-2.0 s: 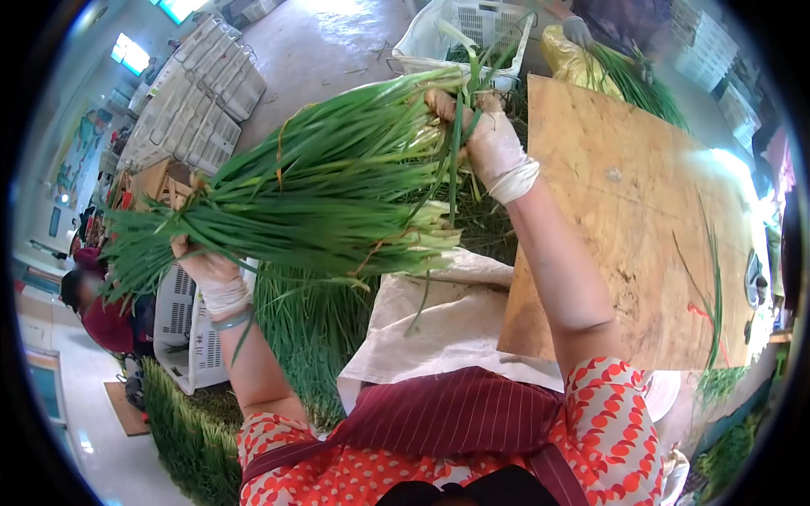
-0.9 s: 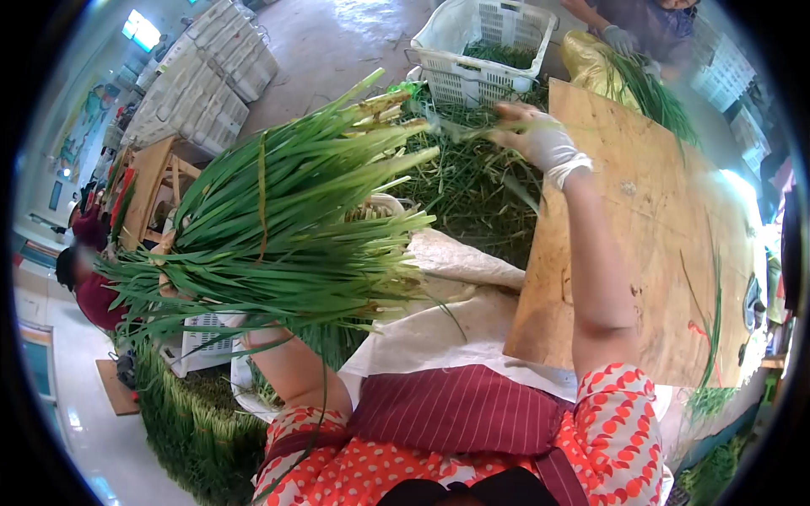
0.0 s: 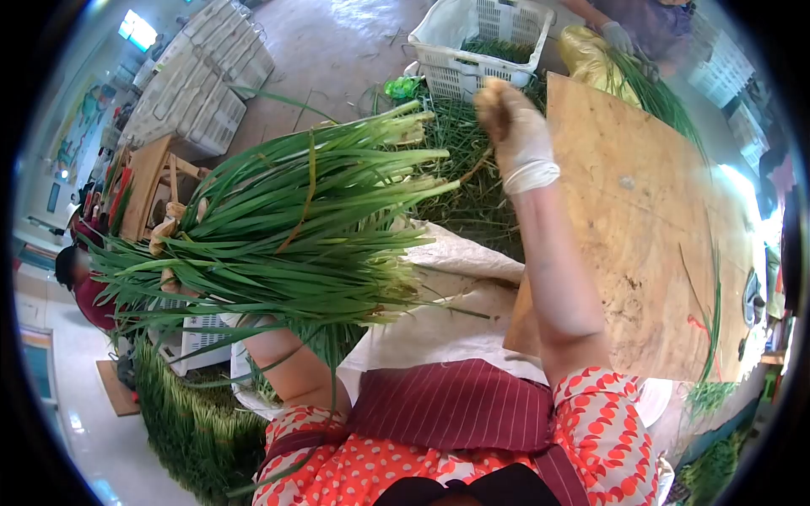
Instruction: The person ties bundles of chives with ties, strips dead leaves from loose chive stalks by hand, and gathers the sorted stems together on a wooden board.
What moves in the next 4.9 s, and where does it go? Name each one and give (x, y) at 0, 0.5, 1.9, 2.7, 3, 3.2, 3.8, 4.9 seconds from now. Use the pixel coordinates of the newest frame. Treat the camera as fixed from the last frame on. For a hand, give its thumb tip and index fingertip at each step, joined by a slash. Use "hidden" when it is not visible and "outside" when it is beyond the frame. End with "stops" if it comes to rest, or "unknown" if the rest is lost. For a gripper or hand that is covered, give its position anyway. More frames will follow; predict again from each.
bunch of green chives: (281, 228) (278, 229) (273, 236) (276, 230) (275, 238) stops
left hand: (164, 268)/(162, 235) (164, 285)/(157, 254) (158, 287)/(148, 241) (165, 272)/(155, 242) (172, 267)/(170, 243) (163, 298)/(160, 271) (171, 270)/(173, 234) (182, 245)/(174, 232)
right hand: (489, 87)/(475, 86) (410, 121)/(398, 130) (504, 102)/(509, 101) (345, 181)/(336, 154) (445, 111)/(425, 123) (586, 76)/(565, 66) (394, 109)/(380, 119) (379, 129)/(377, 127)

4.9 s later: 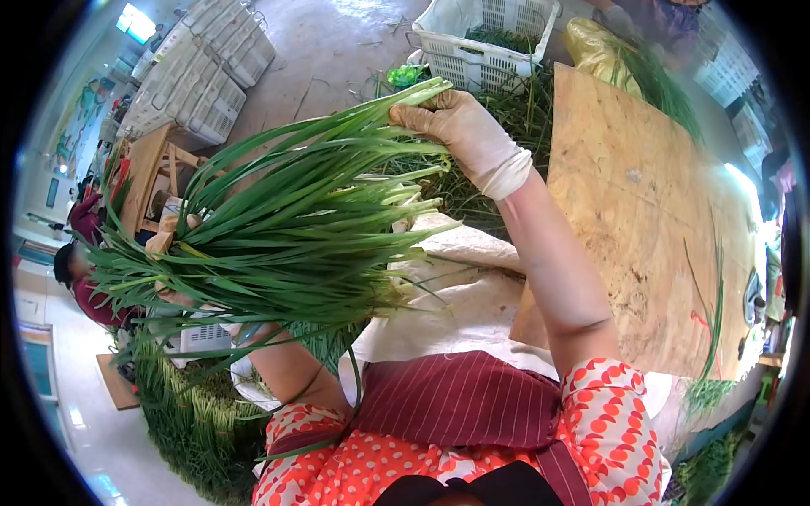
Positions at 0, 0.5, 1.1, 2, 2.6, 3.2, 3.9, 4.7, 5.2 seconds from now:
bunch of green chives: (281, 225) (267, 234) (264, 240) (274, 237) (279, 233) (285, 239) (287, 206) stops
left hand: (182, 234)/(174, 220) (174, 249)/(154, 228) (131, 282)/(122, 245) (131, 268)/(126, 230) (132, 261)/(127, 222) (140, 257)/(138, 218) (196, 236)/(164, 214) (158, 228)/(145, 221) (154, 245)/(148, 215)
right hand: (393, 111)/(390, 109) (407, 98)/(399, 102) (394, 112)/(388, 93) (388, 120)/(383, 112) (399, 151)/(378, 135) (425, 121)/(393, 116) (425, 189)/(399, 166) (386, 182)/(378, 158) (488, 146)/(495, 132)

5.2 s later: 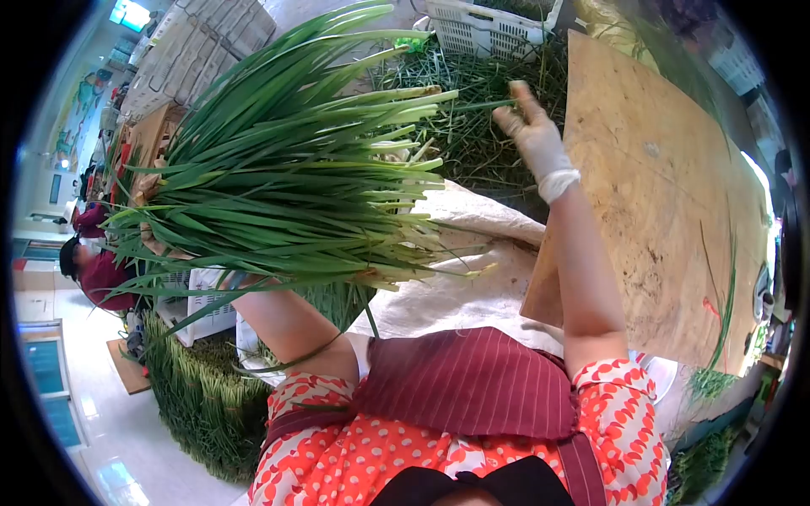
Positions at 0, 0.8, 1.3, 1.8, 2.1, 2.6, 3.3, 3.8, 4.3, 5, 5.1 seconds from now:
bunch of green chives: (276, 171) (267, 172) (266, 166) (278, 163) (274, 162) (274, 164) (275, 162) (309, 133) (319, 160) stops
left hand: (143, 225)/(135, 194) (141, 226)/(139, 191) (135, 225)/(134, 190) (137, 205)/(134, 175) (137, 207)/(138, 174) (145, 200)/(147, 170) (157, 195)/(162, 169) (165, 160)/(178, 134) (172, 183)/(184, 156) (200, 170)/(210, 151) (193, 174)/(205, 151)
right hand: (500, 107)/(508, 93) (444, 199)/(440, 172) (529, 120)/(521, 115) (426, 155)/(411, 130) (500, 117)/(497, 107) (468, 133)/(466, 153) (508, 182)/(521, 119) (453, 74)/(439, 81) (465, 94)/(443, 93) (416, 152)/(410, 151) (446, 133)/(432, 137)

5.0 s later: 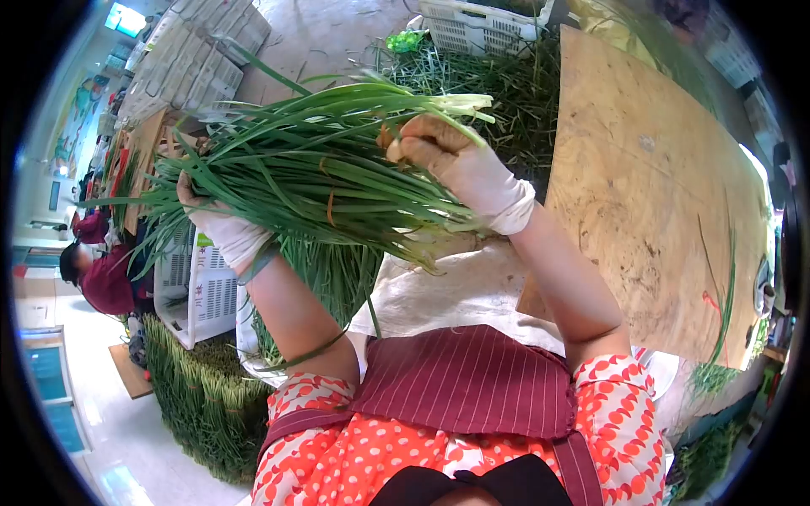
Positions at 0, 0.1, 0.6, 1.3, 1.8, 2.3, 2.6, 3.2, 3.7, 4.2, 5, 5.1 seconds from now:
bunch of green chives: (310, 164) (312, 164) (303, 173) (301, 180) (303, 175) (311, 167) (304, 162) (309, 156) (294, 169) (299, 168) (291, 180) (295, 176)
left hand: (195, 174)/(204, 156) (188, 179)/(200, 155) (181, 206)/(191, 178) (182, 215)/(191, 189) (188, 214)/(193, 196) (189, 208)/(197, 183) (193, 193)/(203, 171) (198, 186)/(209, 159) (198, 195)/(200, 180) (206, 194)/(210, 180) (190, 190)/(195, 166) (192, 187)/(196, 162)
right hand: (402, 151)/(396, 150) (429, 131)/(416, 136) (534, 104)/(528, 101) (547, 68)/(558, 56) (511, 64)/(505, 63) (407, 158)/(392, 159) (490, 103)/(475, 102) (430, 128)/(422, 124) (509, 115)/(517, 107) (546, 78)/(525, 74) (458, 113)/(442, 120) (503, 92)/(488, 91)

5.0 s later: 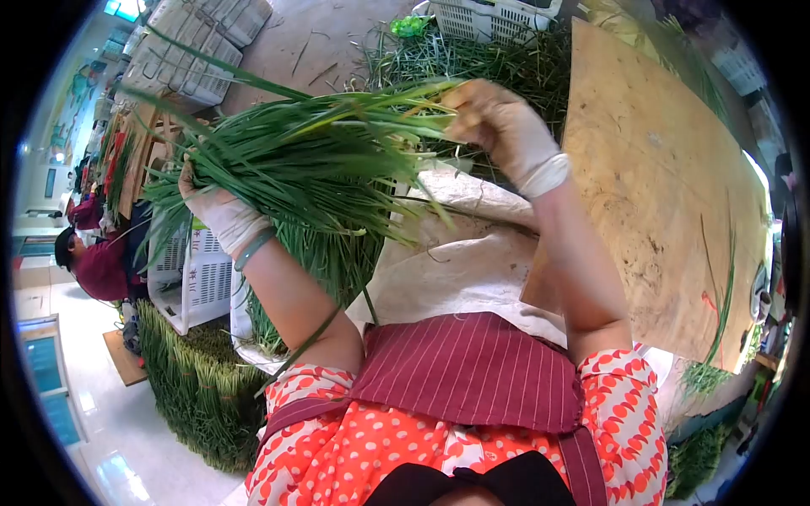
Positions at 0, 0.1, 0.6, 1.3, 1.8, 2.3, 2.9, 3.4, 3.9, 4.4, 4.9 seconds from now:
bunch of green chives: (294, 158) (297, 155) (292, 153) (301, 147) (299, 146) (301, 146) (298, 154) (298, 158) (281, 163) (229, 73) (301, 111)
left hand: (185, 170)/(191, 144) (188, 165)/(192, 140) (190, 167)/(194, 153) (202, 165)/(202, 151) (214, 152)/(208, 140) (206, 162)/(206, 149) (196, 175)/(197, 156) (179, 185)/(187, 163) (161, 186)/(171, 155) (173, 55)/(188, 34) (187, 112)/(183, 97)
right hand: (474, 94)/(457, 100) (520, 77)/(505, 75) (553, 95)/(551, 91) (543, 88)/(539, 85) (380, 163)/(384, 145) (437, 141)/(438, 121) (487, 113)/(480, 111) (404, 110)/(386, 95) (514, 83)/(522, 54) (309, 105)/(301, 24) (396, 53)/(398, 13)

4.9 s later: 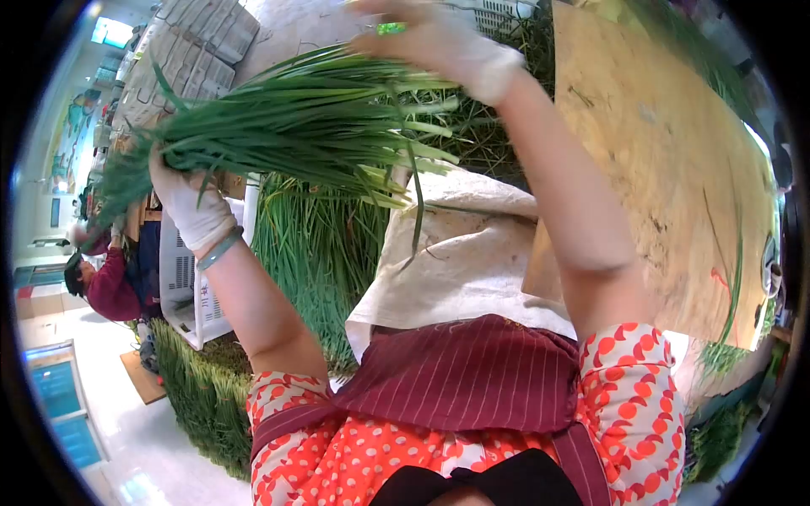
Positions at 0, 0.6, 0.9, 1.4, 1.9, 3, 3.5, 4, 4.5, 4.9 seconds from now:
bunch of green chives: (285, 124) (312, 150) (306, 149) (316, 152) (315, 157) (314, 162) stops
left hand: (177, 137)/(172, 123) (206, 213)/(216, 195) (206, 216)/(216, 197) (209, 216)/(219, 197) (211, 222)/(219, 202) (213, 226)/(218, 207) (218, 223)/(216, 213) (210, 227)/(214, 209) (204, 229)/(210, 209) (203, 230)/(206, 209)
right hand: (360, 59)/(362, 19) (402, 85)/(391, 93) (393, 99)/(389, 108) (422, 68)/(426, 56) (499, 32)/(495, 25) (436, 68)/(435, 60) (396, 136)/(389, 128) (400, 105)/(397, 104) (398, 110)/(395, 114) (535, 22)/(523, 36)

